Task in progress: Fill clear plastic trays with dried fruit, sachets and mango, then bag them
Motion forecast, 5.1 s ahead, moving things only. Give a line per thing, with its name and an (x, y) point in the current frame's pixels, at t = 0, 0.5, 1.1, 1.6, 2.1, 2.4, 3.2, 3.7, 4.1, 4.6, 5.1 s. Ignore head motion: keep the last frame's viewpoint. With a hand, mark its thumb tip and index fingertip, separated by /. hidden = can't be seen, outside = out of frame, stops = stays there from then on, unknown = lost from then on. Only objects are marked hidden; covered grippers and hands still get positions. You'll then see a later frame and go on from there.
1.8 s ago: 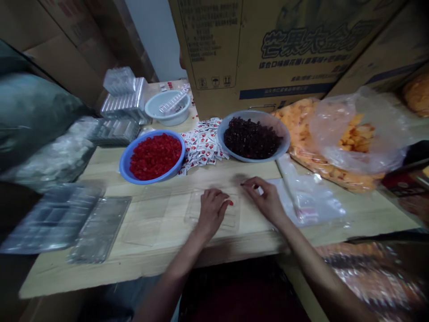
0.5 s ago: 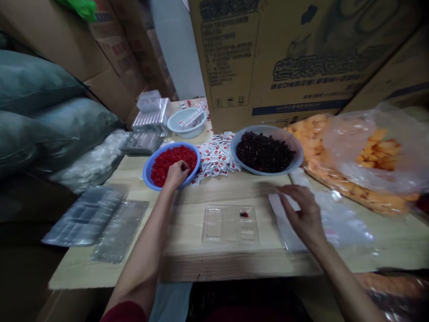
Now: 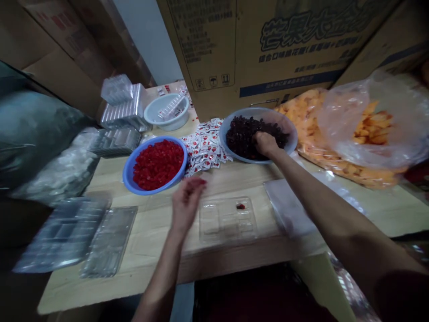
small white and red sachet: hidden hidden hidden hidden hidden hidden hidden hidden (213, 186) (226, 212) (225, 211)
red dried fruit piece: (202, 182) (243, 218) stops
red dried fruit piece: hidden hidden hidden hidden hidden (222, 203) (249, 229) stops
left hand: (201, 187)/(200, 182) (241, 224)/(250, 220) (159, 174)/(162, 170) (172, 173)/(171, 172) (167, 166)/(164, 163) (226, 209)/(226, 204) (216, 216)/(220, 209) (211, 167)/(210, 162) (211, 186)/(215, 186) (226, 213)/(226, 209) (211, 178)/(212, 176)
right hand: (256, 143)/(252, 143) (257, 211)/(255, 214) (246, 220)/(243, 220) (260, 216)/(256, 216) (258, 219)/(245, 207) (257, 213)/(247, 202) (272, 225)/(264, 219) (266, 221)/(259, 216) (270, 240)/(262, 233) (272, 229)/(263, 223) (274, 155)/(268, 152)

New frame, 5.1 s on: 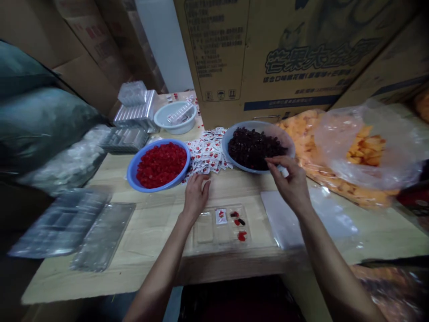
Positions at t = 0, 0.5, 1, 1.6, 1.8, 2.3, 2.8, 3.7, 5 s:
orange mango pieces: hidden hidden hidden hidden hidden hidden (380, 148) (213, 237) (213, 232)
left hand: (210, 182)/(211, 180) (213, 168)/(212, 168) (222, 243)/(220, 234) (159, 218)/(184, 203) (135, 208)/(162, 194) unknown
right hand: (271, 165)/(265, 162) (257, 229)/(250, 225) (234, 252)/(223, 243) (354, 228)/(329, 206) outside unknown

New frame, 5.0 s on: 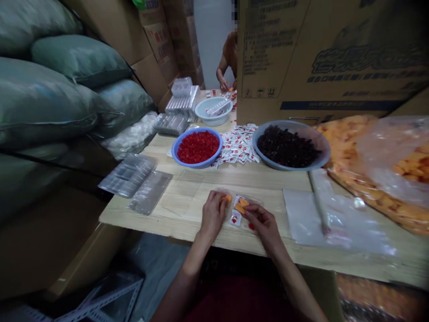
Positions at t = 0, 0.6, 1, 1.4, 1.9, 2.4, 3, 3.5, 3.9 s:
flat clear plastic lid: (182, 196) (182, 196) (182, 196) (182, 196) (182, 196) (181, 197) (235, 207) stops
orange mango pieces: (236, 204) (222, 200) (224, 206) (221, 202) (218, 204) (218, 204) (222, 202) stops
left hand: (227, 200)/(229, 198) (216, 202)/(221, 201) (223, 205)/(226, 204) (224, 210)/(224, 204) (240, 216)/(247, 203) (196, 195)/(194, 197) (220, 211)/(216, 206) (217, 200)/(215, 192) (213, 201)/(210, 193)
right hand: (247, 212)/(245, 210) (235, 212)/(230, 211) (235, 211)/(230, 210) (227, 209)/(221, 199) (247, 193)/(231, 197) (247, 221)/(248, 207) (262, 219)/(264, 204) (257, 205)/(256, 194) (253, 200)/(252, 190)

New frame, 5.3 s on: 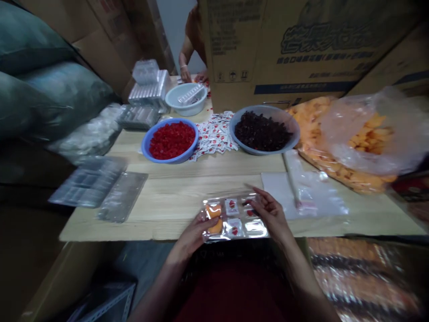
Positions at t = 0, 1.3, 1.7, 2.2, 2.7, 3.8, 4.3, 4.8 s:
clear plastic compartment tray: (233, 217) (220, 210) (243, 192) (244, 196) (255, 205) (274, 202) (277, 203) (288, 203)
flat clear plastic lid: (233, 217) (220, 210) (242, 192) (243, 196) (254, 205) (271, 201) (274, 203) (285, 203)
small white and red sachet: (231, 207) (219, 198) (237, 181) (239, 187) (254, 198) (265, 193) (268, 193) hidden
small white and red sachet: (234, 229) (227, 215) (247, 198) (248, 202) (259, 217) (274, 211) (278, 210) hidden
orange mango pieces: (214, 219) (206, 214) (226, 197) (229, 201) (239, 213) (253, 207) (257, 208) (268, 206)
red dried fruit piece: hidden (241, 207) (264, 191) (262, 197) (274, 210) hidden hidden hidden
left hand: (217, 221)/(219, 212) (212, 215)/(212, 206) (231, 197)/(231, 189) (237, 199)/(235, 193) (249, 215)/(244, 203) (263, 205)/(257, 200) (268, 205)/(261, 202) (261, 198)/(267, 199)
right hand: (251, 203)/(252, 189) (270, 189)/(275, 196) (270, 194)/(273, 196) (276, 190)/(278, 192) (277, 192)/(276, 194) (294, 208)/(292, 211) (287, 217)/(286, 224) (285, 222)/(286, 232)

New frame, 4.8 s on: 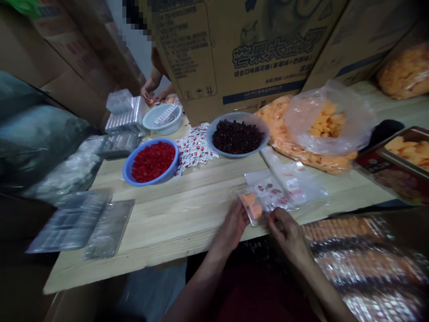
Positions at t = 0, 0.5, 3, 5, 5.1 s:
left hand: (242, 199)/(251, 198) (246, 203)/(246, 203) (356, 318)/(355, 321) (70, 222)/(70, 221) (48, 227)/(54, 223)
right hand: (269, 217)/(272, 226) (243, 225)/(239, 227) (357, 311)/(358, 293) (202, 252)/(200, 244) (203, 249)/(201, 242)

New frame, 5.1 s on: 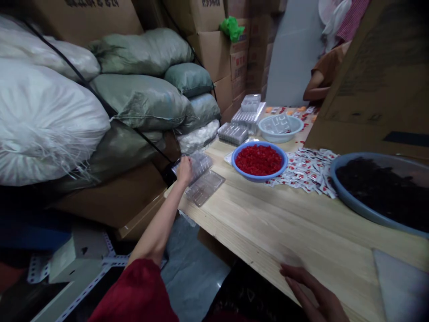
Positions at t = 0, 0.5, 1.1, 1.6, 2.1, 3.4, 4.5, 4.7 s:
clear plastic compartment tray: hidden (290, 251) (311, 239) stops
red dried fruit piece: hidden hidden hidden hidden (313, 230) (320, 236) stops
dark dried fruit piece: hidden hidden hidden hidden (396, 190) (317, 232) stops
red dried fruit piece: hidden hidden hidden hidden hidden (262, 162) (319, 245) (319, 245)
dark dried fruit piece: hidden hidden hidden hidden hidden hidden (337, 249) (326, 250)
left hand: (192, 162)/(193, 162) (272, 235)/(270, 242) (256, 165)/(256, 165) (255, 156)/(254, 151) (319, 230)/(325, 229) (265, 156)/(265, 156) (292, 214)/(296, 215) (285, 202)/(288, 201)
right hand: (291, 282)/(283, 269) (312, 251)/(310, 237) (318, 237)/(312, 227) (400, 201)/(392, 198) (399, 194)/(395, 191) (399, 206)/(390, 202) (346, 251)/(334, 248) (331, 250)/(320, 248)

